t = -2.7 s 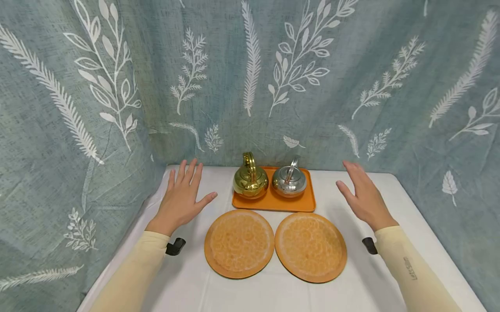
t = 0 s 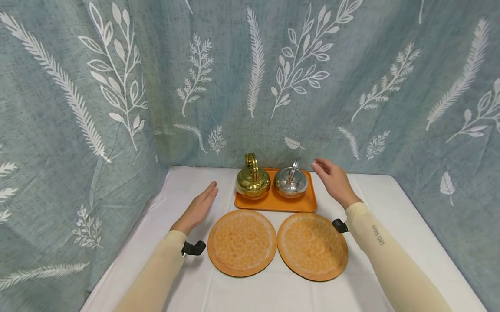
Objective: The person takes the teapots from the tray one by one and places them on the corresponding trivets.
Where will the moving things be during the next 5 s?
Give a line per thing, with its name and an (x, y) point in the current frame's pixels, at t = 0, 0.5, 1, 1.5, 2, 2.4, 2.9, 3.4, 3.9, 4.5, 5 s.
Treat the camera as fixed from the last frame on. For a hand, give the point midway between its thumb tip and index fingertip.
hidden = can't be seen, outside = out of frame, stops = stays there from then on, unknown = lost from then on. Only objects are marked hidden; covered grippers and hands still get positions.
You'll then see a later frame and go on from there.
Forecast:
right hand: (302, 161) (302, 161) (299, 161) (297, 161) (297, 162) (293, 162) (287, 162) stops

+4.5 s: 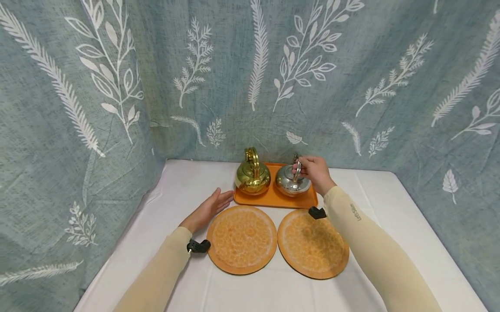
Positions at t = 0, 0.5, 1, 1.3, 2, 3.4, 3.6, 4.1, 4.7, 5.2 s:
silver teapot: (293, 179) (294, 180) (293, 180) (294, 179) (294, 180) (297, 182) (298, 182) (300, 184) stops

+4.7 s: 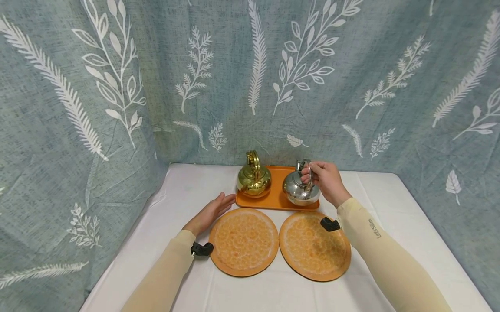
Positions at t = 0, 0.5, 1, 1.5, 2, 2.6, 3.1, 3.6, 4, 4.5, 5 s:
silver teapot: (302, 187) (301, 188) (301, 189) (301, 190) (302, 190) (301, 192) (302, 192) (305, 195) stops
right hand: (295, 164) (294, 165) (294, 166) (295, 166) (296, 167) (295, 167) (296, 168) (299, 169) (300, 170) stops

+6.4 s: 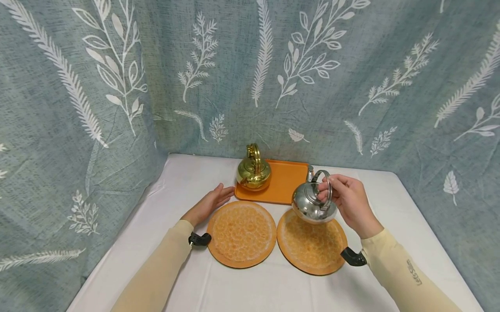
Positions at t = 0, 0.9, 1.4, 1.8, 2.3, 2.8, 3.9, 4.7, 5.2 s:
silver teapot: (315, 202) (317, 206) (319, 208) (319, 211) (320, 216) (319, 219) (319, 227) (315, 228) (315, 230)
right hand: (312, 178) (317, 182) (318, 184) (317, 188) (319, 193) (318, 197) (317, 205) (313, 207) (312, 209)

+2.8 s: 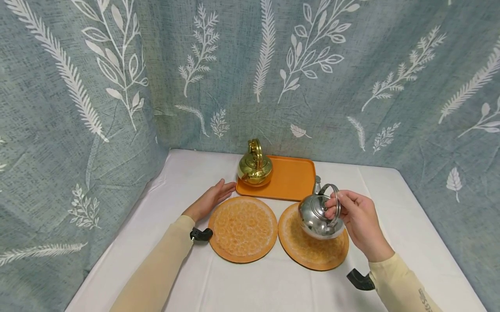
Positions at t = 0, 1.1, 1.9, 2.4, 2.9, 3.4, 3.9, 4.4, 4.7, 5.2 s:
silver teapot: (321, 216) (321, 224) (317, 225) stops
right hand: (320, 193) (320, 201) (315, 204) (314, 206) (313, 207) (313, 207) (315, 207) (318, 205) (322, 204) (329, 199)

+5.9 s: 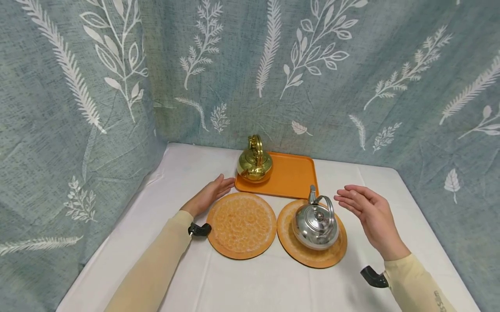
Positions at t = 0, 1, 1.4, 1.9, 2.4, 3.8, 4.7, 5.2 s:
right hand: (334, 188) (327, 173) (322, 164) (316, 154) (311, 148) (294, 139) (281, 134) (276, 134)

